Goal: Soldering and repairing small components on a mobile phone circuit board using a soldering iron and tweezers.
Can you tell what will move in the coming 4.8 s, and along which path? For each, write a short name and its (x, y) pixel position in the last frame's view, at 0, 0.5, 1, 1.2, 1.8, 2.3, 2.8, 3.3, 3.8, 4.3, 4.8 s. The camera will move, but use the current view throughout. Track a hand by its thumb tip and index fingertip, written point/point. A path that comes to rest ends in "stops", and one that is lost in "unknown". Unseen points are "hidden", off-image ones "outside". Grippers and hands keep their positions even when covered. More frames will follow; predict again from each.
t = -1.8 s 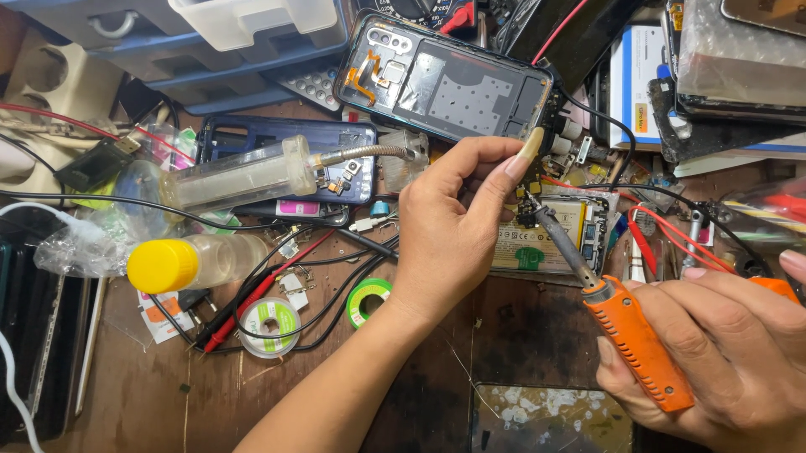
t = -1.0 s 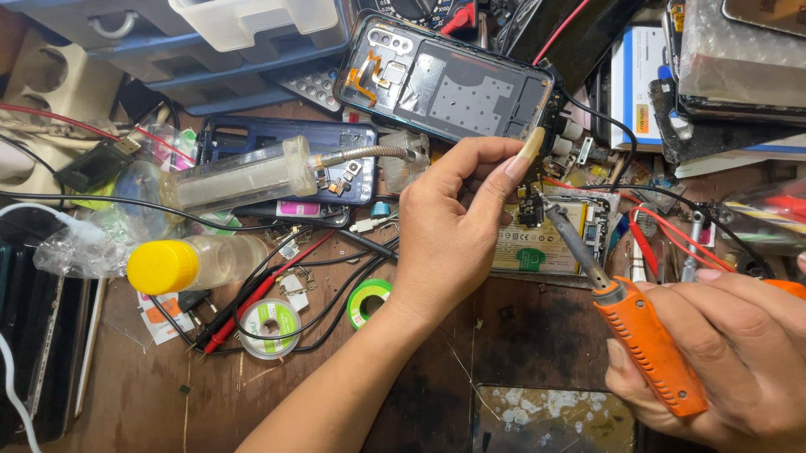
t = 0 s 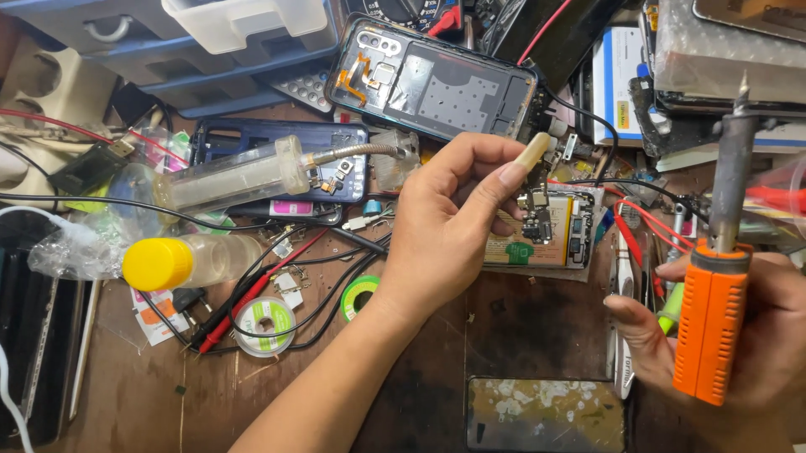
orange soldering iron: (719, 274) (684, 245) (665, 260) (663, 274) (707, 257) (777, 252) (757, 238) (695, 252) (682, 248) stops
small phone circuit board: (536, 214) (572, 242) (569, 240) (569, 242) (565, 227) (529, 195) (534, 199) (530, 207) stops
left hand: (516, 166)/(525, 165) (557, 204)/(559, 202) (556, 203)/(566, 199) (556, 206)/(571, 196) (541, 190)/(542, 195) (496, 161)/(495, 170) (498, 165)/(497, 171) (502, 172)/(506, 175) stops
right hand: (612, 298)/(669, 271) (580, 277)/(617, 247) (578, 275)/(598, 268) (572, 276)/(592, 268) (620, 266)/(686, 248) (699, 244)/(716, 255) (708, 233)/(744, 219) (679, 236)/(737, 274) (673, 236)/(733, 276) (667, 235)/(731, 275) (664, 237)/(729, 278)

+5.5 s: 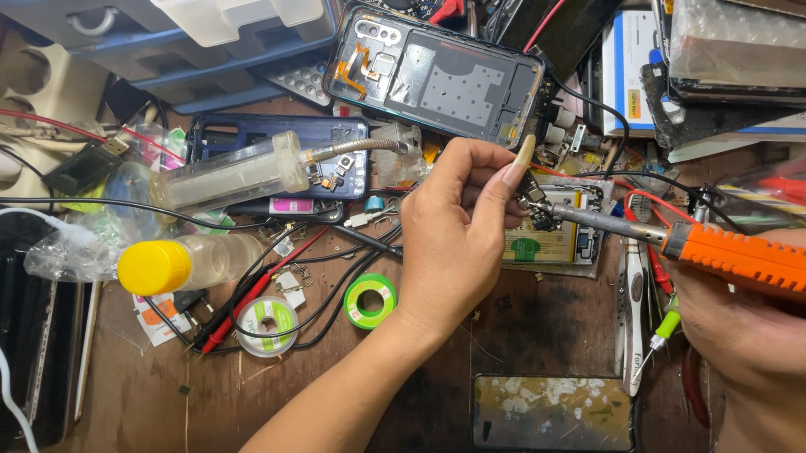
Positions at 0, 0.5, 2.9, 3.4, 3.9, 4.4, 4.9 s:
orange soldering iron: (691, 243) (694, 243) hidden hidden (705, 252) (691, 258) (682, 260)

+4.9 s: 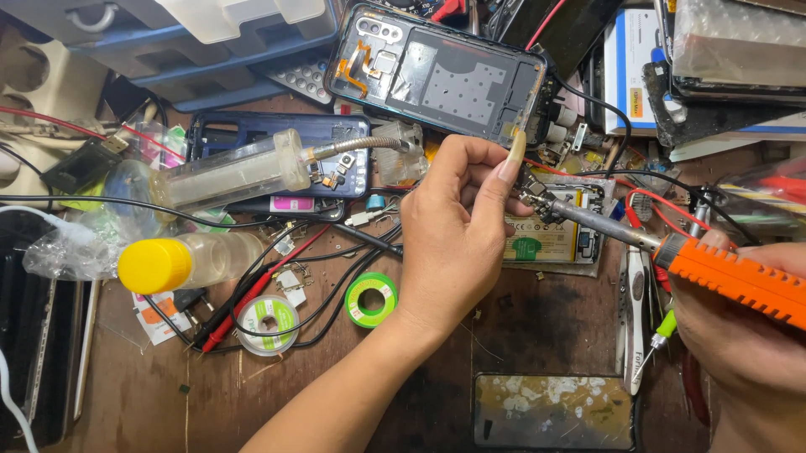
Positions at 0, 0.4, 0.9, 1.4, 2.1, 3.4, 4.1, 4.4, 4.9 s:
orange soldering iron: (683, 257) (683, 256) (684, 256) (685, 256) (685, 256) (720, 269) (733, 277) (761, 272) (758, 266)
small phone circuit board: (536, 198) (535, 196) (535, 197) (535, 198) (536, 198) (534, 213) stops
left hand: (509, 163)/(508, 173) (510, 162)/(508, 173) (510, 162)/(508, 173) (508, 165)/(509, 174) (508, 166)/(509, 175) (519, 166)/(526, 171) (514, 165)/(524, 170) stops
right hand: (705, 224)/(749, 292) (704, 224)/(748, 290) (700, 225)/(743, 286) (704, 225)/(746, 285) (702, 226)/(743, 278) (719, 228)/(759, 280) (721, 230)/(756, 282) (723, 224)/(758, 275) (725, 223)/(756, 272)

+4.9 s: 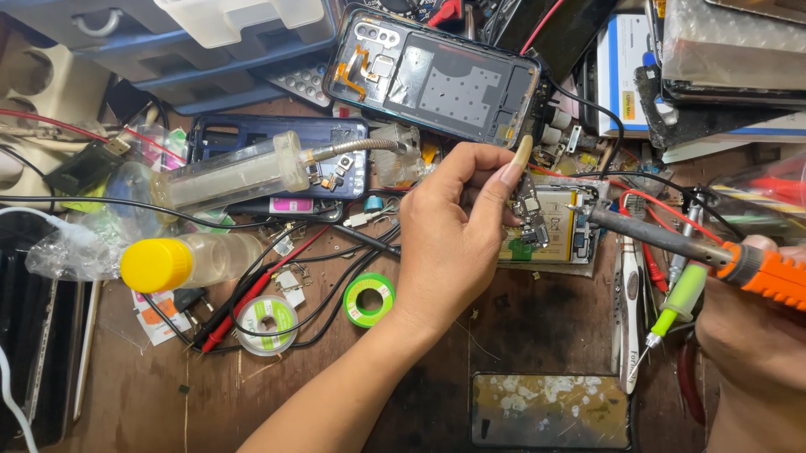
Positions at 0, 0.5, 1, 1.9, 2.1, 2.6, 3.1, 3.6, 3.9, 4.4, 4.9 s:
orange soldering iron: (751, 267) (703, 261) (690, 261) (672, 261) stops
right hand: (718, 224)/(748, 273) (713, 226)/(743, 273) (713, 225)/(742, 270) (712, 226)/(737, 270) (712, 225)/(737, 269) (713, 226)/(735, 268) (713, 224)/(735, 267) (714, 225)/(732, 267) (715, 229)/(732, 269) (710, 226)/(729, 264) (727, 226)/(729, 262)

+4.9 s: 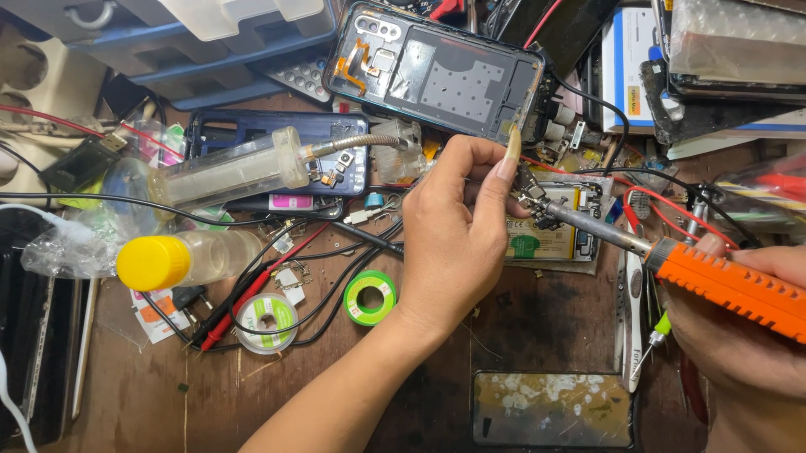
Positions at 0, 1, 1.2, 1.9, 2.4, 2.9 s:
right hand: (732, 223)/(734, 260) (703, 221)/(739, 260) (729, 229)/(738, 266) (705, 220)/(733, 265) stops

